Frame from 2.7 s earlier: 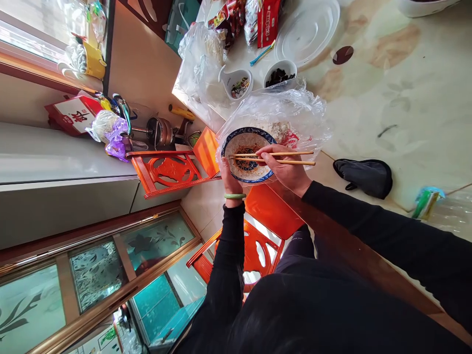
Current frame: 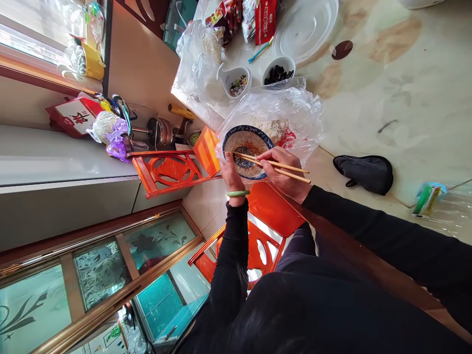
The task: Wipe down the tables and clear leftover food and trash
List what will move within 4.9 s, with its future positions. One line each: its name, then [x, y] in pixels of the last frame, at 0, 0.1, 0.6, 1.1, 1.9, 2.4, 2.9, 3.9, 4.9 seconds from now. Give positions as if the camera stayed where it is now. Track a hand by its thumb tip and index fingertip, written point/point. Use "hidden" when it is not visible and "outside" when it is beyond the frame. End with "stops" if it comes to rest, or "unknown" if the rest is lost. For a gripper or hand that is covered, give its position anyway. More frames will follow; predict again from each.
pair of wooden chopsticks: [272, 165] [272, 164] [278, 146] [290, 126] [289, 140] [283, 155] [284, 159] [295, 167] [312, 166]
right hand: [264, 158]/[261, 160] [265, 157]/[261, 159] [265, 142]/[263, 143] [267, 124]/[271, 128] [265, 137]/[270, 141] [270, 149]/[268, 154] [273, 155]/[272, 156] [282, 164]/[280, 166] [296, 161]/[293, 164]

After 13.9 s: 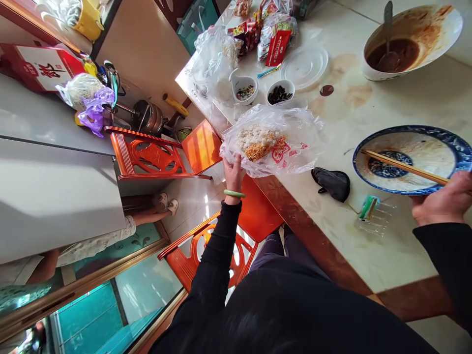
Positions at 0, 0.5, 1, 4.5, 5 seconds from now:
blue-and-white patterned bowl: [412, 160] [394, 166] hidden [397, 166] [397, 166]
pair of wooden chopsticks: [407, 167] [417, 173] hidden [383, 164] [383, 164]
clear plastic bag with leftover rice: [270, 141] [270, 142] [270, 142] [282, 150] [305, 148]
left hand: [236, 150]/[229, 146] [244, 161]/[225, 155] [238, 160]/[224, 152] unknown
right hand: [459, 166]/[428, 152] [434, 159]/[428, 169] unknown

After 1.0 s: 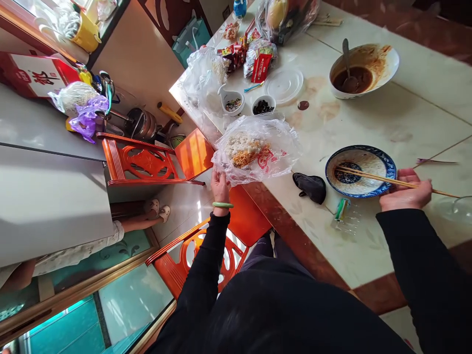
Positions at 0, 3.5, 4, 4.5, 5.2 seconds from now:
clear plastic bag with leftover rice: [255, 150] [266, 157] [282, 154] [269, 157] [277, 164]

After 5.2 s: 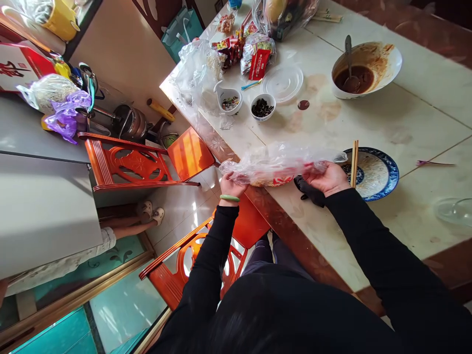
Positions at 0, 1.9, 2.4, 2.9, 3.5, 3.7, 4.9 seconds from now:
orange wooden chair: [221, 248] [218, 247] [207, 236] [191, 222] [203, 204] stops
crumpled white tissue: [226, 122] [226, 122] [226, 122] [226, 122] [224, 124] [223, 125] [290, 183]
left hand: [236, 167]/[237, 167] [168, 270]/[165, 277] unknown
right hand: [313, 153]/[313, 163] [285, 216]/[282, 215] [264, 206]/[264, 207] [276, 207]/[275, 208] [289, 194]/[284, 194] [280, 186]/[276, 187] [294, 180]/[293, 178]

